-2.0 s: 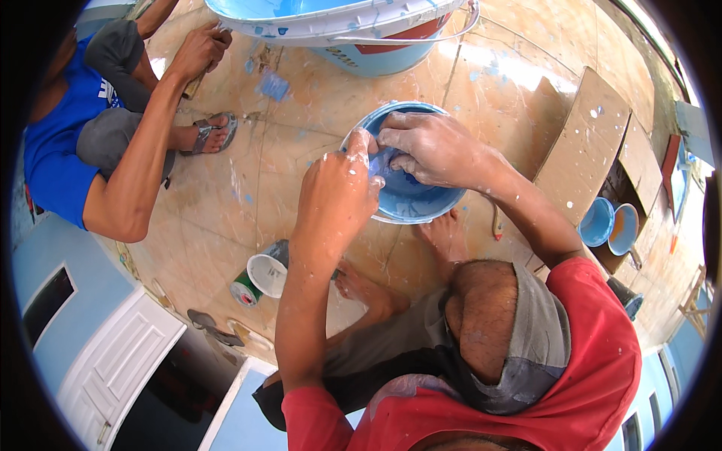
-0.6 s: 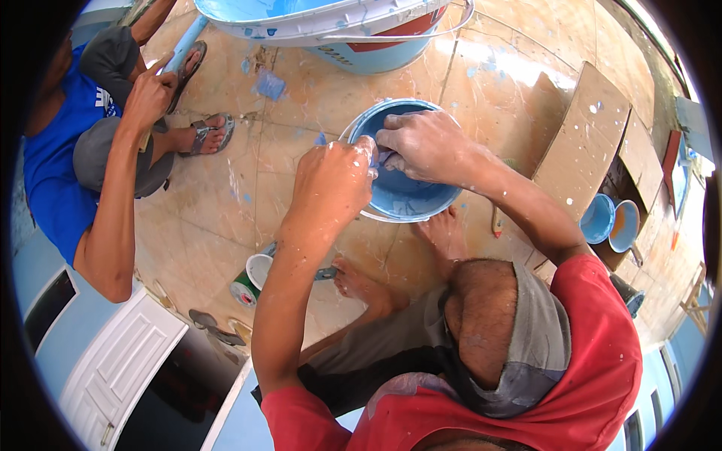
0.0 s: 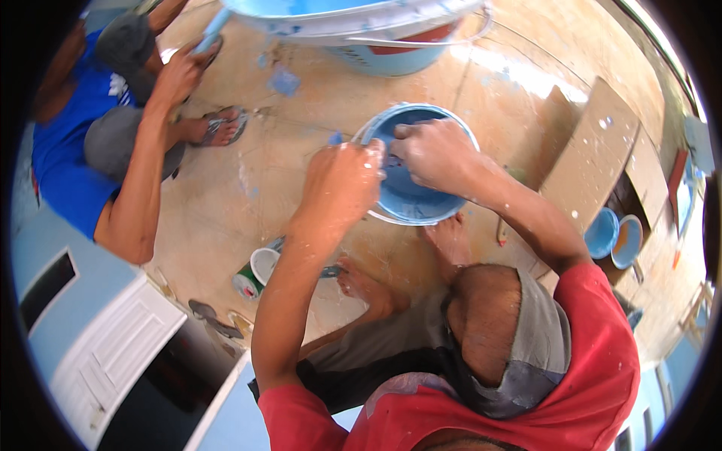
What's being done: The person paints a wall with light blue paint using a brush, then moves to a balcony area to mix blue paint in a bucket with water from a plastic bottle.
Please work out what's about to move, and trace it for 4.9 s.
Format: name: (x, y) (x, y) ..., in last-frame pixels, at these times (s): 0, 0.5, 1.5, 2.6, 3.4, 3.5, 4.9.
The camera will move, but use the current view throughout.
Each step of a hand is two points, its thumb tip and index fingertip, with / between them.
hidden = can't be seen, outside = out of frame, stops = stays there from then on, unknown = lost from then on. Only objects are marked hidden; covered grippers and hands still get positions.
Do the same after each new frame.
strip of blue pigment sachets: (384, 160) (402, 157) (319, 164) (319, 146) (319, 146) (319, 146) (300, 167)
paintbrush with red-tipped handle: (501, 223) (501, 223) (501, 223) (436, 170) (433, 148) (429, 148) (426, 175)
left hand: (375, 173)/(372, 159) (377, 163)/(379, 151) (301, 160)/(294, 140) (302, 216)/(296, 202) (380, 192)/(371, 189) (382, 189)/(375, 193) (329, 200)/(321, 180)
right hand: (414, 159)/(406, 149) (409, 156)/(409, 146) (495, 235)/(513, 226) (440, 183)/(440, 171) (447, 162)/(451, 157) (445, 168)/(449, 163) (437, 179)/(442, 174)

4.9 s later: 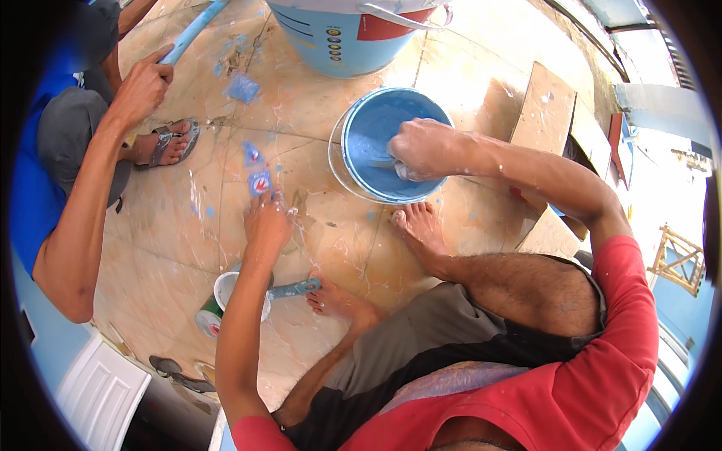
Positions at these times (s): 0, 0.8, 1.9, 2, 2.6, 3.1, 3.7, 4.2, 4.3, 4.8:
strip of blue pigment sachets: (258, 178) (256, 192) (256, 192) (256, 192) (256, 192) (256, 192) (256, 192) (261, 193) (261, 193) (268, 186)
paintbrush with red-tipped handle: (395, 166) (385, 158) (392, 171) (390, 170) (378, 154) (375, 147) (384, 149) (383, 149) (384, 131) (404, 142)
left hand: (291, 212)/(280, 194) (352, 159)/(324, 146) (337, 153)/(321, 141) (337, 152)/(321, 141) (337, 152)/(323, 141) (339, 152)/(324, 142) (344, 151)/(330, 142) (265, 180)/(239, 179) (264, 186)/(236, 182) (264, 185)/(256, 179)
right hand: (411, 164)/(413, 159) (403, 162)/(403, 160) (406, 166)/(406, 164) (404, 165)/(404, 162) (400, 165)/(401, 165) (397, 152)/(395, 148) (405, 155)/(406, 156) (392, 148)/(392, 143) (400, 139)/(401, 133) (418, 143)/(414, 127)

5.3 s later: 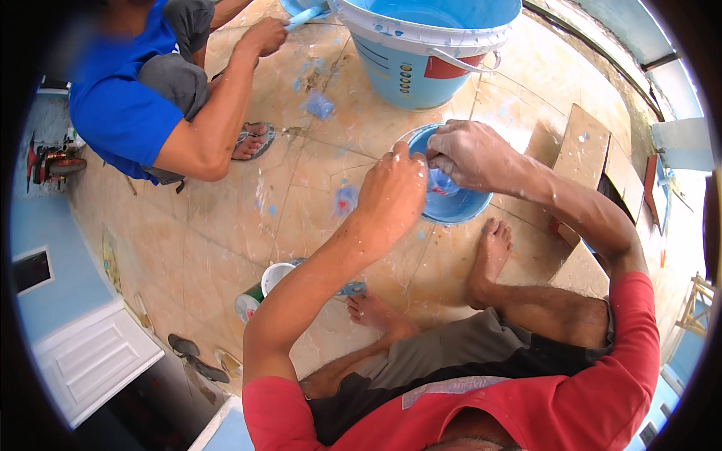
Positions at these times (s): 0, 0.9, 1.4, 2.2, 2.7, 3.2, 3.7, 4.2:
strip of blue pigment sachets: (429, 183) (428, 167) (423, 174) (423, 182) (422, 172) (418, 178) (411, 204) (367, 376)
left hand: (412, 177)/(411, 169) (414, 177)/(408, 166) (414, 182)/(408, 169) (414, 177)/(410, 167) (396, 184)/(391, 179) (396, 188)/(394, 177) (390, 223)/(384, 215) (417, 376)/(423, 379)
right hand: (438, 165)/(432, 155) (439, 169)/(429, 159) (434, 178)/(432, 173) (437, 167)/(432, 160) (438, 145)/(432, 141) (428, 176)/(418, 159) (455, 207)/(451, 189) (511, 364)/(510, 367)

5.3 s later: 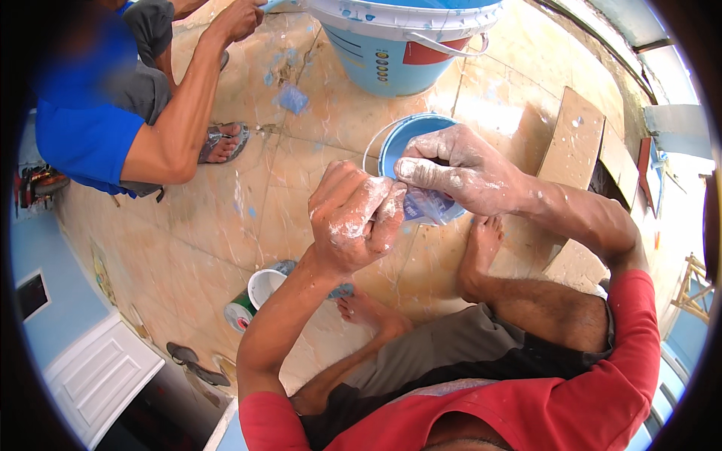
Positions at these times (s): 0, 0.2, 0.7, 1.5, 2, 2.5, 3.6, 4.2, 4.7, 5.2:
strip of blue pigment sachets: (420, 204) (418, 212) (408, 212) (380, 361) (378, 355) (401, 344) (402, 205) (416, 175) (424, 165) (409, 163)
left hand: (396, 195)/(389, 192) (396, 200)/(388, 198) (370, 212)/(366, 203) (411, 360)/(416, 360) (410, 348)/(414, 341) (399, 346)/(403, 337) (412, 160)/(411, 176) (408, 191)/(396, 172) (408, 168)/(398, 163) (395, 172)/(387, 164)
right hand: (406, 172)/(408, 186) (408, 178)/(409, 189) (445, 174)/(442, 167) (505, 395)/(518, 390) (495, 390)/(508, 388) (495, 360)/(508, 358) (443, 187)/(438, 160) (450, 178)/(448, 164) (454, 167)/(454, 159) (419, 167)/(429, 150)

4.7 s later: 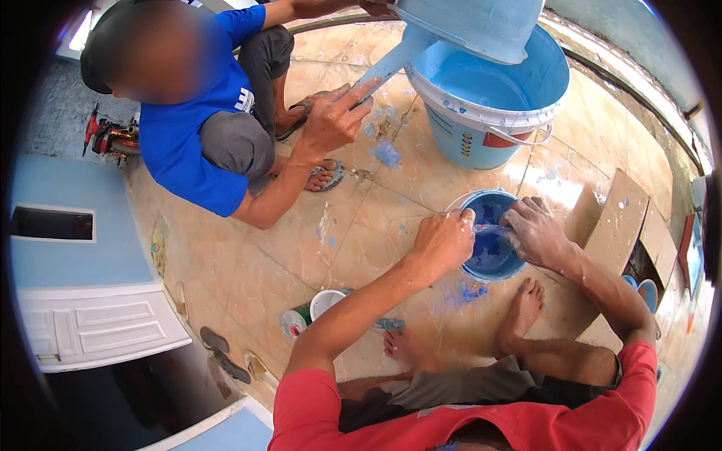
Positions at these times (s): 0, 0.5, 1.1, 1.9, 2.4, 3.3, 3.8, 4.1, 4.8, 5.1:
strip of blue pigment sachets: (485, 229) (466, 223) (462, 227) (463, 224) (476, 230) (458, 210) (414, 241) stops
left hand: (472, 229)/(465, 224) (462, 230)/(457, 223) (460, 235)/(458, 226) (458, 234)/(458, 216) (465, 236)/(465, 220) (435, 230)/(427, 210) outside/(423, 446) (392, 439)/(384, 424) (388, 407)/(399, 401) (465, 405)/(470, 401)
right hand: (509, 234)/(510, 227) (482, 230)/(491, 217) (484, 238)/(486, 227) (483, 232)/(488, 224) (489, 238)/(488, 226) (503, 236)/(514, 181) (562, 214)/(568, 198) (559, 210)/(561, 199) (546, 217)/(546, 209) (527, 248)/(529, 228)

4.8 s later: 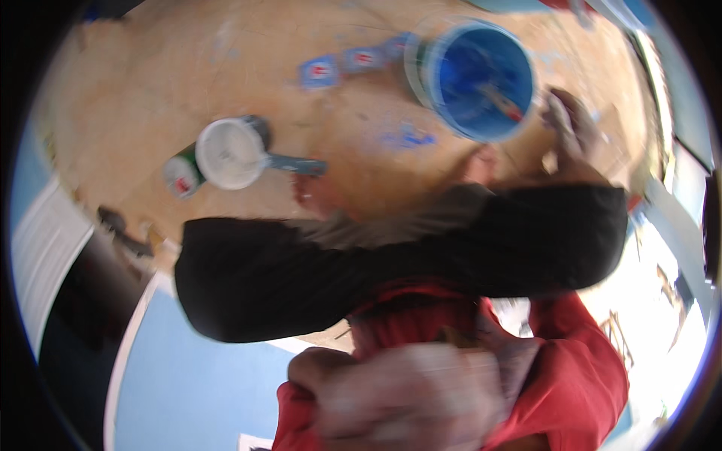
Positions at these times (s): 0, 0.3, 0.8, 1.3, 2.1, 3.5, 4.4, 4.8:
strip of blue pigment sachets: (359, 60) (359, 60) (359, 60) (364, 56) (356, 53) (321, 64) stops
paintbrush with red-tipped handle: (496, 98) (496, 98) (492, 88) (469, 58) (479, 68) (469, 62) (460, 72) (464, 68)
left hand: outside/(443, 446) (461, 347)/(469, 342) (305, 234)/(281, 191) (319, 72)/(307, 47) (329, 70)/(320, 66) (421, 71)/(399, 51) stops
right hand: (551, 101)/(549, 92) (515, 119)/(520, 99) (505, 107)/(519, 103) (480, 69)/(477, 55) (486, 78)/(480, 63) (484, 73)/(486, 68) (476, 83)/(471, 73) (477, 84)/(474, 74)

